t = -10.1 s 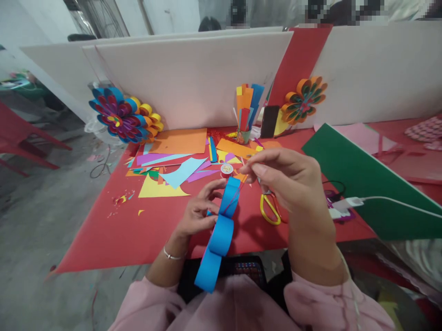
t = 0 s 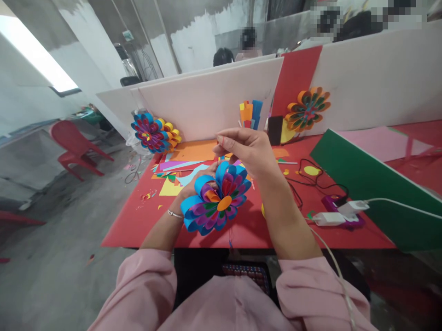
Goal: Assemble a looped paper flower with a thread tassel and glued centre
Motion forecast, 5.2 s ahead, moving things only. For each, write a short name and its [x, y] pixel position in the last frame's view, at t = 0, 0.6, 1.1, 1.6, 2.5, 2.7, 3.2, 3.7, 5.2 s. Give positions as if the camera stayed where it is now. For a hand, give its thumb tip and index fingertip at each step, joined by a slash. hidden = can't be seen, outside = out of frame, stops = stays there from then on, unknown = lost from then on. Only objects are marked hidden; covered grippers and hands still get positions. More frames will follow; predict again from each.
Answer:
blue and purple looped paper flower with tassel: [220, 200] [223, 201] [220, 195] [226, 187] [219, 169] [213, 151] [213, 152] [214, 156] [213, 144]
right hand: [217, 138]/[216, 137] [217, 140]/[214, 138] [213, 137]/[211, 136] [215, 132]/[210, 132] [256, 198]/[271, 180] [225, 201]/[246, 182] [213, 182]/[218, 165] [224, 179]/[220, 175] [225, 190]/[225, 193]

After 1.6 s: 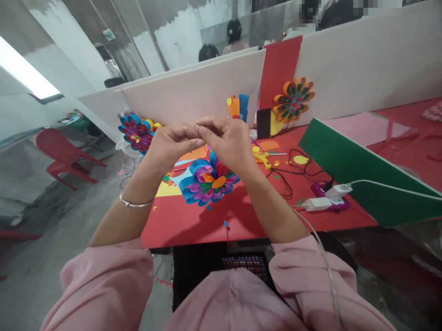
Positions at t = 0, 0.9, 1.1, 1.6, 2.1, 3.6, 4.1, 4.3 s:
blue and purple looped paper flower with tassel: [213, 181] [204, 164] [197, 146] [199, 148] [199, 152] [198, 140] [197, 141] [194, 140]
left hand: [208, 143]/[201, 140] [172, 80]/[185, 72] [164, 67]/[180, 58] [168, 69]/[179, 52] [182, 77]/[179, 53] [163, 58]/[158, 33] [156, 52]/[158, 31] [156, 47]/[159, 25]
right hand: [197, 128]/[192, 128] [243, 190]/[257, 171] [216, 196]/[237, 175] [203, 178]/[208, 160] [214, 174]/[211, 171] [216, 185]/[217, 188] [212, 191]/[211, 193] [212, 193]/[210, 193]

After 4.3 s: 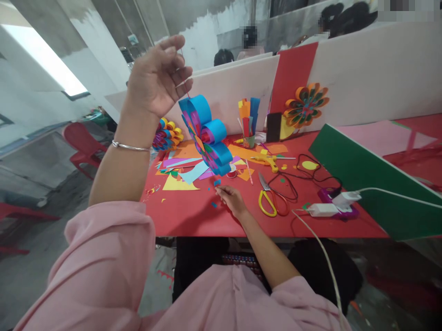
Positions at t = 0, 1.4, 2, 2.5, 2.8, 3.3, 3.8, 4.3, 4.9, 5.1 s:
blue and purple looped paper flower with tassel: [205, 138] [213, 135] [191, 155] [183, 184] [184, 186] [186, 183] stops
spool of red thread: [232, 170] [232, 170] [232, 170] [232, 170] [232, 170] [232, 170] [231, 170] [231, 147] [238, 149] [237, 147]
left hand: [180, 57]/[184, 37] [184, 53]/[187, 40] [169, 70]/[178, 51] [182, 146]/[178, 141] [181, 159]/[179, 157] [217, 168]/[218, 162] [234, 175]/[233, 164] [232, 153]/[233, 143] [242, 150]/[243, 150] [267, 158]/[267, 161]
right hand: [217, 190]/[215, 190] [228, 159]/[226, 149] [215, 178]/[210, 169] [193, 195]/[191, 199] [190, 204]/[192, 200] [222, 205]/[217, 197] [230, 209]/[224, 203] [236, 209]/[230, 202] [253, 204]/[251, 197] [248, 207]/[246, 199]

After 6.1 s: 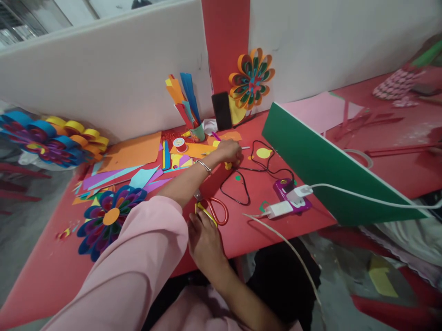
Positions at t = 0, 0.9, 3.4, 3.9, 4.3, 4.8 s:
left hand: [235, 163]/[237, 159] [202, 178]/[205, 177] [253, 154]/[259, 155] [256, 157]/[256, 155] [260, 154]/[260, 152] [180, 202]/[178, 203]
right hand: [191, 226]/[189, 215] [191, 229]/[186, 223] [187, 229]/[183, 220] unknown

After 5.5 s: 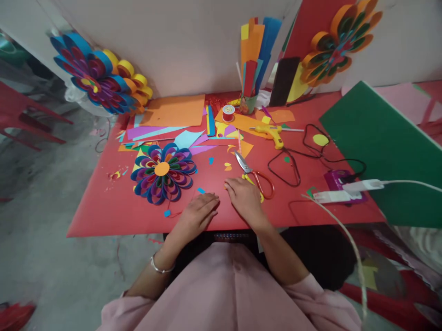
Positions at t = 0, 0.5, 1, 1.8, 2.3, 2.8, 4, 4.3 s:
scissors with yellow and red handles: [249, 174] [247, 174] [247, 173] [245, 174] [261, 170] [266, 173] [245, 173] [245, 173]
left hand: [215, 211]/[224, 202] [221, 190]/[221, 193] [224, 181]/[221, 183] [223, 180]/[218, 183] [251, 185]/[255, 183] [248, 163]/[254, 168] [224, 181]/[223, 180] [221, 182]/[222, 181]
right hand: [227, 184]/[224, 183] [250, 184]/[249, 177] [255, 185]/[252, 174] [256, 185]/[259, 171] [263, 184]/[268, 172] [265, 185]/[268, 174] [237, 183]/[233, 175] [231, 181]/[228, 172]

